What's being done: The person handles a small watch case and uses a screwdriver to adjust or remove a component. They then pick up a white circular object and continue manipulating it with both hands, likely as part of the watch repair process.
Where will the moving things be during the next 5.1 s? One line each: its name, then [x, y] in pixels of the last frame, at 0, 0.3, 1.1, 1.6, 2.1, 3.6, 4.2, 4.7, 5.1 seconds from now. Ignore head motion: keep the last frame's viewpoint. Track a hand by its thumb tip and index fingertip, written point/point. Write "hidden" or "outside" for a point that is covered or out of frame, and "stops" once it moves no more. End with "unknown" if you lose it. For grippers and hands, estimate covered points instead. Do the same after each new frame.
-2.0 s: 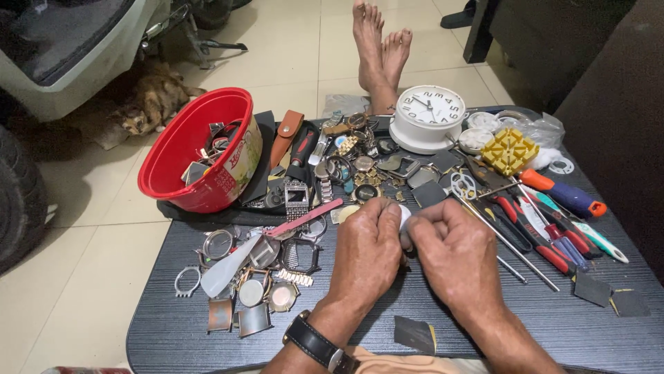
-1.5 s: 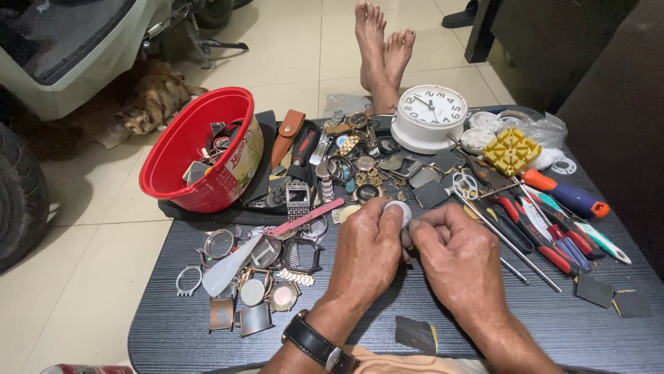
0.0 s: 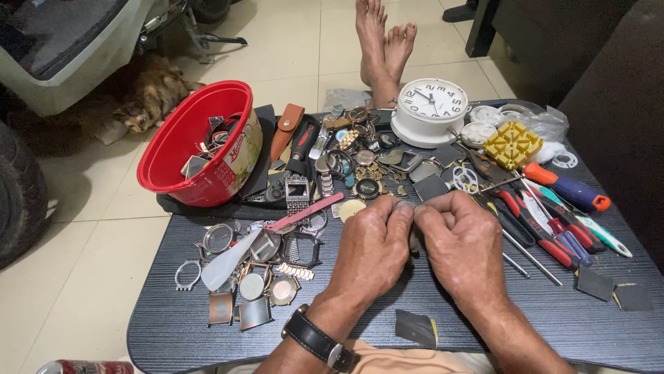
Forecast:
small folded gray sandpaper piece: [415, 235] [416, 228] [414, 216] [416, 222] [411, 229] [404, 227] stops
left hand: [404, 213]/[405, 228] [406, 214]/[406, 226] [407, 221]/[412, 218] [404, 207]/[407, 229] [398, 208]/[402, 219] [392, 201]/[399, 203] stops
right hand: [424, 215]/[425, 222] [427, 216]/[424, 222] [425, 216]/[426, 223] [429, 219]/[427, 229] [425, 223]/[423, 232] [415, 229]/[417, 240] stops

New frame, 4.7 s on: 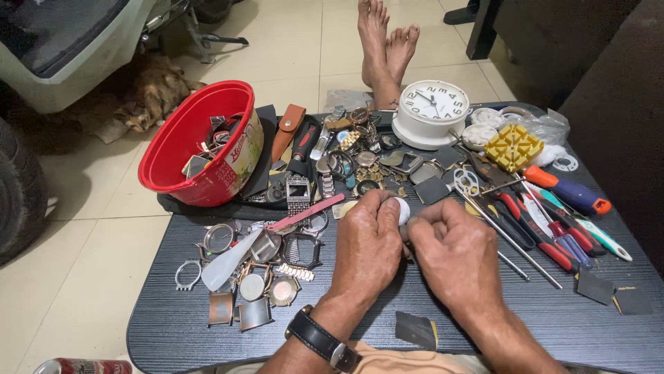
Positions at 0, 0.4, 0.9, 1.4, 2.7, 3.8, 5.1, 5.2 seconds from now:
left hand: [392, 204]/[398, 207] [391, 203]/[398, 207] [393, 203]/[399, 206] [396, 205]/[402, 212] [403, 211]/[405, 207] [403, 202]/[408, 217] [392, 202]/[394, 227] [394, 202]/[396, 226]

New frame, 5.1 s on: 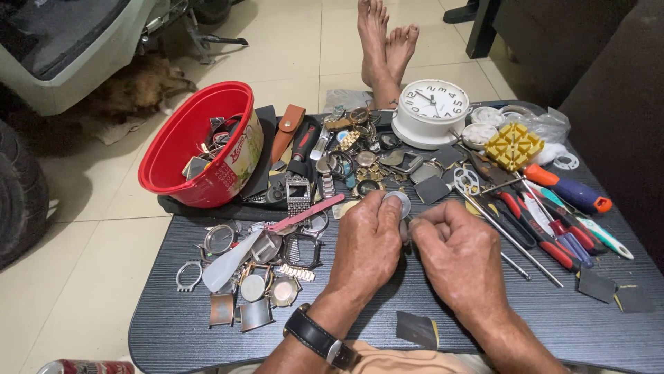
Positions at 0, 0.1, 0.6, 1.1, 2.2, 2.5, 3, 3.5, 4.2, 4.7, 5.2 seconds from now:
left hand: [393, 202]/[395, 227] [395, 202]/[397, 226] [397, 203]/[403, 224] [401, 211]/[406, 220] [405, 209]/[406, 220] [402, 212]/[399, 231] [400, 207]/[400, 229] [402, 210]/[403, 231] [402, 208]/[408, 220] [402, 209]/[408, 222] [402, 208]/[403, 227]

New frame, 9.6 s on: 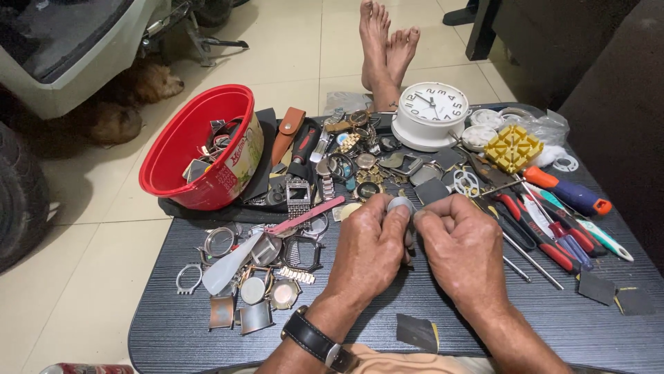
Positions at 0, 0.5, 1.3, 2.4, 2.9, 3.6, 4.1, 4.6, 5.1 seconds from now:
left hand: [403, 212]/[409, 221] [398, 212]/[409, 223] [397, 209]/[408, 222] [404, 214]/[403, 228] [399, 222]/[410, 230] [406, 220]/[406, 237] [404, 225]/[404, 238] [404, 220]/[411, 216] [403, 207]/[407, 225]

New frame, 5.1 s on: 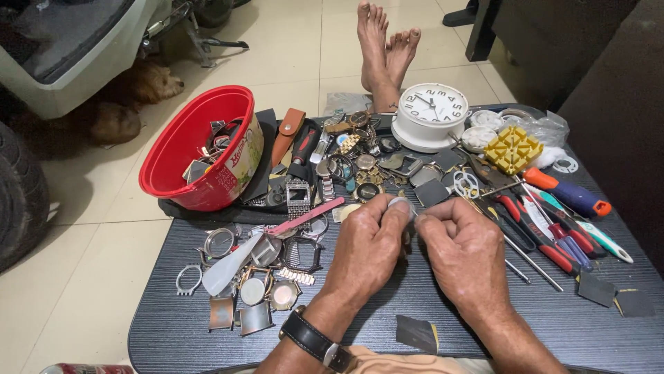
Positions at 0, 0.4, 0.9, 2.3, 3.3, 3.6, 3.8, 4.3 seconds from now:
left hand: [403, 208]/[407, 226] [399, 209]/[405, 226] [400, 215]/[399, 233] stops

